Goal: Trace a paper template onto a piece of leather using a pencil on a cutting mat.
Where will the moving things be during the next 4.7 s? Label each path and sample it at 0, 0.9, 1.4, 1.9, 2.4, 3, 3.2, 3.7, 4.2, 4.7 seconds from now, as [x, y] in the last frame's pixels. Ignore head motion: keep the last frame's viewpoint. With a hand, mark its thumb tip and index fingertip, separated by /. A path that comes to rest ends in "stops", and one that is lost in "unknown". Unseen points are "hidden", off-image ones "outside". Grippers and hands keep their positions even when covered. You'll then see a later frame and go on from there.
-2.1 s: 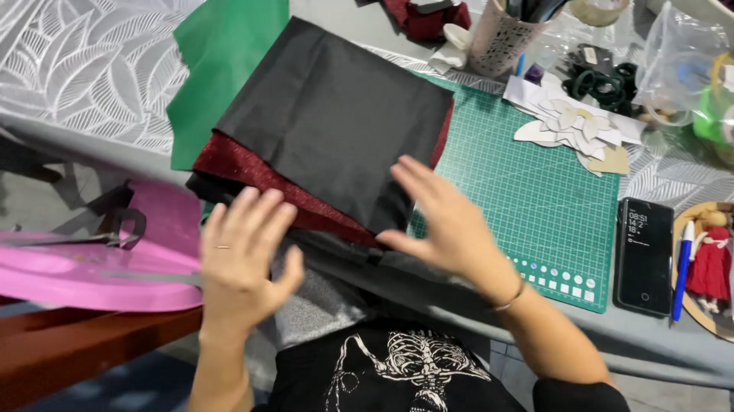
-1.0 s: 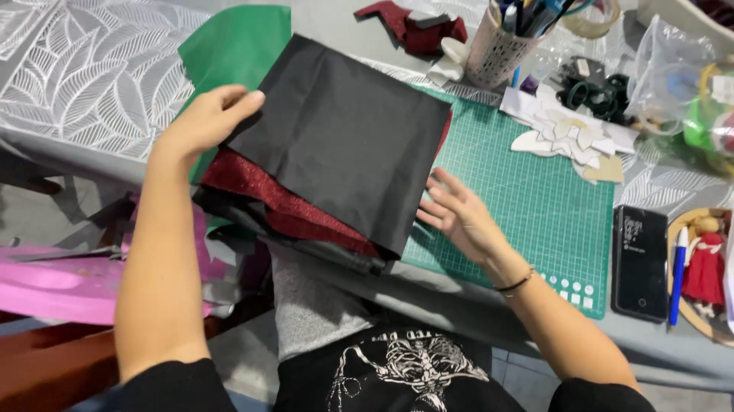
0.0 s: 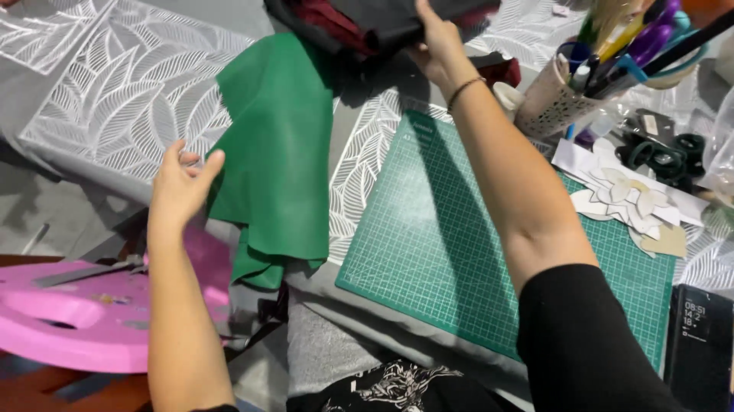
stack of black and red fabric: [369, 23] [497, 117] stops
green leather sheet with gray backing: [275, 154] [374, 145] [382, 104] [385, 158] [389, 184] [387, 191] [372, 207] [350, 212] [348, 205] [372, 188]
left hand: [218, 156]/[181, 142] [324, 122]/[284, 71] [195, 140]/[179, 117] [178, 73]/[187, 79] [375, 310]/[426, 245] [394, 263]/[424, 253] [359, 269]/[386, 261] [264, 266]/[240, 236] [272, 178]/[239, 156] unknown
right hand: outside/[412, 10] [456, 128]/[454, 103] [576, 108]/[574, 101] [562, 192]/[562, 185] [560, 188]/[562, 190] [569, 173]/[601, 199] [544, 224]/[552, 239] [528, 210]/[520, 205] [484, 197]/[478, 170] [524, 243]/[536, 205]

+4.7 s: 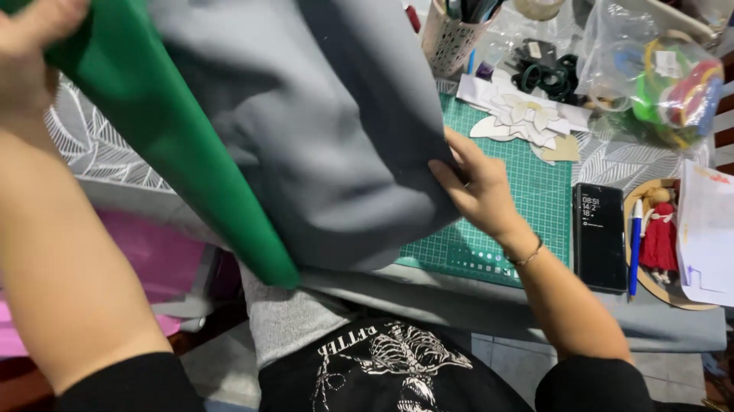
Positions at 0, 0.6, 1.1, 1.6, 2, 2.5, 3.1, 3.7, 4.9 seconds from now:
green leather sheet with gray backing: [281, 132] [319, 146] [333, 153] [337, 148] [339, 157] [333, 159] [331, 126] stops
right hand: [434, 165]/[435, 126] [408, 205]/[417, 163] [416, 183]/[427, 154] [419, 173]/[429, 152] [424, 122]/[439, 89] [422, 142]/[424, 117] [397, 236]/[396, 226] [418, 269]/[416, 265] [385, 171]/[391, 167]

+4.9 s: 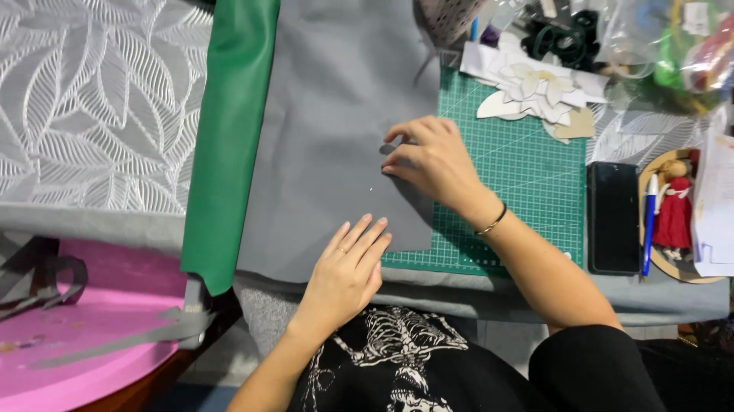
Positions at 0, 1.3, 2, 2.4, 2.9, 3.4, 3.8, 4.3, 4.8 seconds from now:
small four-leaf paper template with tan center: [539, 80] [539, 80] [539, 80] [539, 80] [546, 77] [595, 95] [589, 162] stops
small white leaf-shaped paper template: hidden hidden hidden hidden hidden [535, 74] [535, 74] [534, 78] [571, 161]
left hand: [379, 261]/[392, 234] [368, 281]/[382, 272] [388, 295]/[398, 283] [396, 288]/[405, 278] [409, 250]/[422, 240] [488, 114]/[495, 110] [478, 109]/[489, 107] [469, 99]/[483, 98] [463, 98]/[478, 90]
right hand: [387, 168]/[393, 164] [438, 278]/[434, 277] [535, 271]/[532, 288] [607, 161]/[611, 171] [537, 98]/[561, 75] [580, 115]/[575, 103] [556, 104]/[564, 93] [528, 98]/[551, 81] [576, 162]/[579, 146]

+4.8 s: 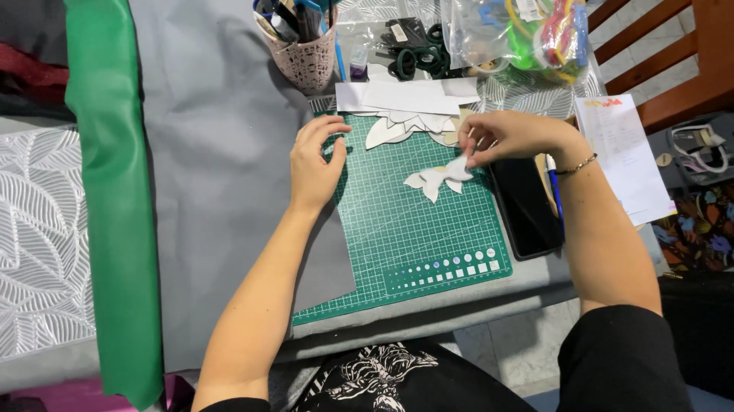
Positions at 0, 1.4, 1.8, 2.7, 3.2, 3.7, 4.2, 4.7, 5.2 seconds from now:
small four-leaf paper template with tan center: [429, 183] [429, 183] [429, 183] [436, 200] [439, 208] [441, 211] hidden hidden hidden
long white paper strip: [407, 94] [406, 95] [403, 86] [434, 183] [435, 186] [437, 185] [475, 136] [504, 130] [520, 119]
left hand: [340, 140]/[349, 130] [333, 96]/[332, 100] [337, 100]/[339, 103] [418, 203]/[412, 159] [428, 209]/[418, 175] [430, 207]/[423, 176] [414, 159]/[410, 136] [390, 171]/[393, 171] [390, 172]/[393, 172]
right hand: [466, 165]/[465, 149] [472, 117]/[466, 91] [474, 93]/[457, 86] [444, 206]/[438, 158] [450, 207]/[443, 169] [450, 205]/[443, 174] [510, 130]/[502, 127] [523, 124]/[515, 105] [424, 123]/[444, 91]

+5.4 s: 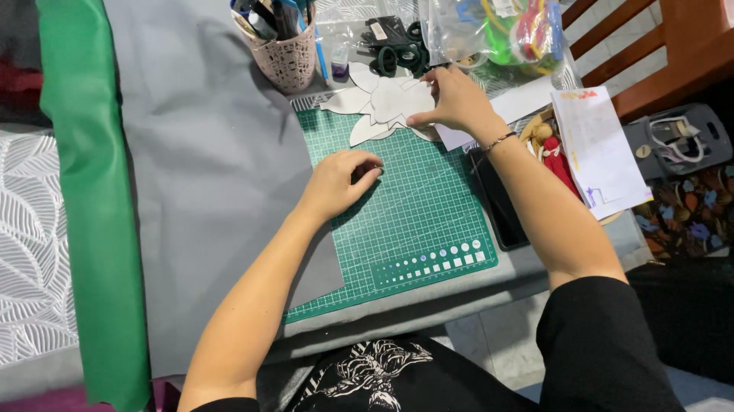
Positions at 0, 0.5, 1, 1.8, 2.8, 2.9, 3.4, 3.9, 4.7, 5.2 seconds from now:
white bow-shaped paper template: [401, 100] [380, 181] [290, 256] [278, 279] [278, 279] [278, 279] [278, 279] [282, 279] [286, 277] [296, 269]
blue and white pen: [551, 159] [551, 159] [551, 159] [507, 189] [517, 153] [516, 165] [525, 174] stops
light blue pencil: [322, 61] [322, 61] [322, 61] [322, 61] [322, 61] [322, 61] [332, 71] [342, 80] [416, 276] [379, 287]
left hand: [378, 172]/[379, 168] [379, 195]/[349, 154] [288, 262]/[287, 245] [223, 284]/[208, 263] [207, 279]/[205, 267] [207, 279]/[205, 266] [204, 286]/[205, 276] [279, 305]/[243, 251] [280, 287]/[248, 253] [280, 263]/[263, 240]
right hand: [407, 124]/[426, 83] [401, 185]/[407, 151] [533, 199]/[541, 188] [547, 206]/[551, 200] [532, 177]/[545, 175] [529, 167]/[537, 161] [334, 71]/[334, 63] [357, 93]/[367, 90] [382, 243]/[385, 237] [365, 253]/[347, 252]

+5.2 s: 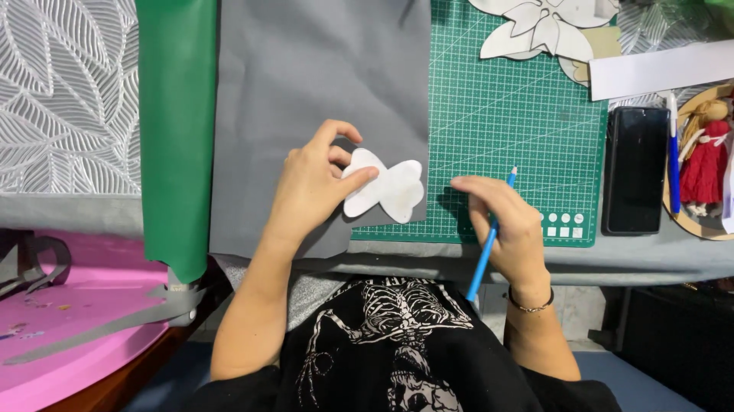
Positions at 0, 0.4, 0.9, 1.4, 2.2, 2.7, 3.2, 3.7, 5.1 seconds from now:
white bow-shaped paper template: [383, 187] [388, 186] [387, 185] [385, 165] [396, 175] stops
light blue pencil: [491, 236] [467, 232] [466, 234] [468, 233] [484, 189] [478, 221] [448, 232] [452, 233] [461, 204]
left hand: [372, 174]/[359, 142] [374, 177]/[363, 154] [372, 177]/[359, 151] [369, 169]/[349, 140] [387, 173]/[379, 183] [390, 173]/[377, 187] [394, 175]/[369, 198] [392, 177]/[365, 200] [391, 171]/[363, 193]
right hand: [475, 192]/[454, 184] [448, 199]/[428, 193] [453, 201]/[425, 196] [443, 200]/[436, 182] [460, 156]/[469, 134] [447, 200]/[442, 192] [416, 211]/[410, 201] [419, 212]/[418, 192] [429, 186]/[428, 167]

